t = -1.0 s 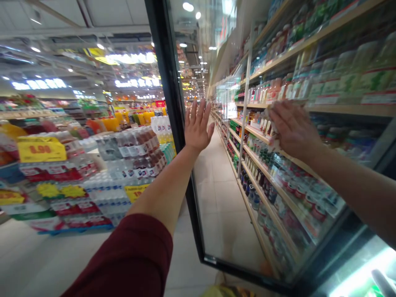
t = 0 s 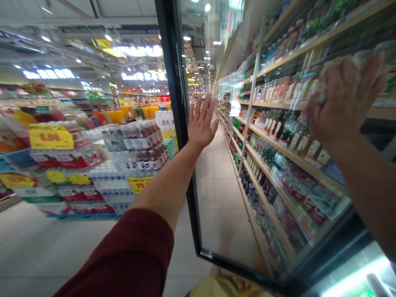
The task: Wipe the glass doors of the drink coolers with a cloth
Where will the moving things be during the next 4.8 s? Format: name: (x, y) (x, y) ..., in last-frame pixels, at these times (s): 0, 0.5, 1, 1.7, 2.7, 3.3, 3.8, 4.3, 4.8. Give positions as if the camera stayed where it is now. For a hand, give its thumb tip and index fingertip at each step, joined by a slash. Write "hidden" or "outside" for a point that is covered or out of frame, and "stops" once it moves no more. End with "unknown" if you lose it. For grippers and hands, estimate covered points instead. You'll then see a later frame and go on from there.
pale patterned cleaning cloth: (344, 86) (300, 105) (277, 108) (277, 113) (290, 87) (275, 105) (319, 77) (290, 96) (274, 100)
right hand: (302, 106)/(318, 73) (280, 116)/(290, 85) (264, 120)/(260, 98) (265, 124)/(262, 100) (263, 104)/(273, 72) (260, 121)/(253, 98) (284, 96)/(300, 62) (270, 109)/(275, 78) (259, 118)/(252, 95)

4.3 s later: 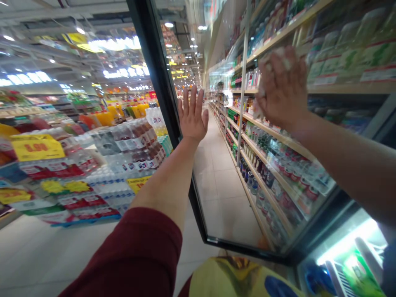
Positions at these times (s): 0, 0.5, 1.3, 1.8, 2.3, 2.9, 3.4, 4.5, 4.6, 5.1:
pale patterned cleaning cloth: (277, 79) (261, 85) (257, 84) (293, 60) (274, 72) (236, 82) (261, 88) (334, 77) (339, 64) (257, 86)
right hand: (259, 94)/(261, 61) (248, 106)/(239, 81) (246, 103)/(237, 80) (262, 87)/(266, 52) (250, 90)/(256, 54) (228, 103)/(216, 80) (243, 113)/(238, 86) (306, 96)/(315, 60) (303, 84)/(338, 36) (244, 101)/(239, 73)

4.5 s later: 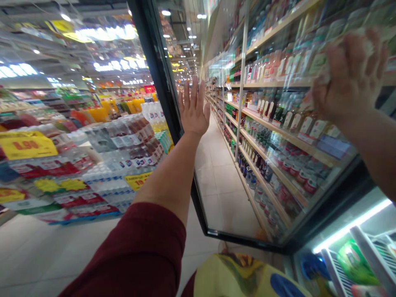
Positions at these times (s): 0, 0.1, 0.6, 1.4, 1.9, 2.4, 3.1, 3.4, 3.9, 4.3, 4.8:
pale patterned cleaning cloth: (344, 66) (350, 52) (262, 77) (239, 112) (236, 87) (226, 113) (312, 109) (312, 114) (311, 60) (259, 61) (262, 120)
right hand: (313, 87)/(325, 48) (311, 74)/(352, 20) (248, 93)/(244, 61) (235, 123)/(221, 108) (231, 108)/(217, 89) (224, 128)/(209, 111) (284, 119)/(296, 91) (289, 128)/(294, 105) (283, 78)/(304, 33) (238, 80)/(241, 39) (251, 135)/(242, 117)

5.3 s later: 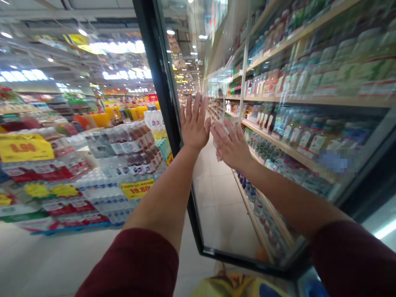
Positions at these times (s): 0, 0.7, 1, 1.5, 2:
pale patterned cleaning cloth: (226, 137) (240, 108) (222, 118) (203, 110) (191, 143)
left hand: (209, 117)/(205, 99) (209, 118)/(205, 99) (216, 132)/(210, 103) (220, 119)/(217, 98) (203, 149)/(202, 131)
right hand: (217, 147)/(210, 129) (225, 121)/(224, 94) (214, 129)/(210, 97) (266, 119)/(269, 90) (258, 122)/(269, 91)

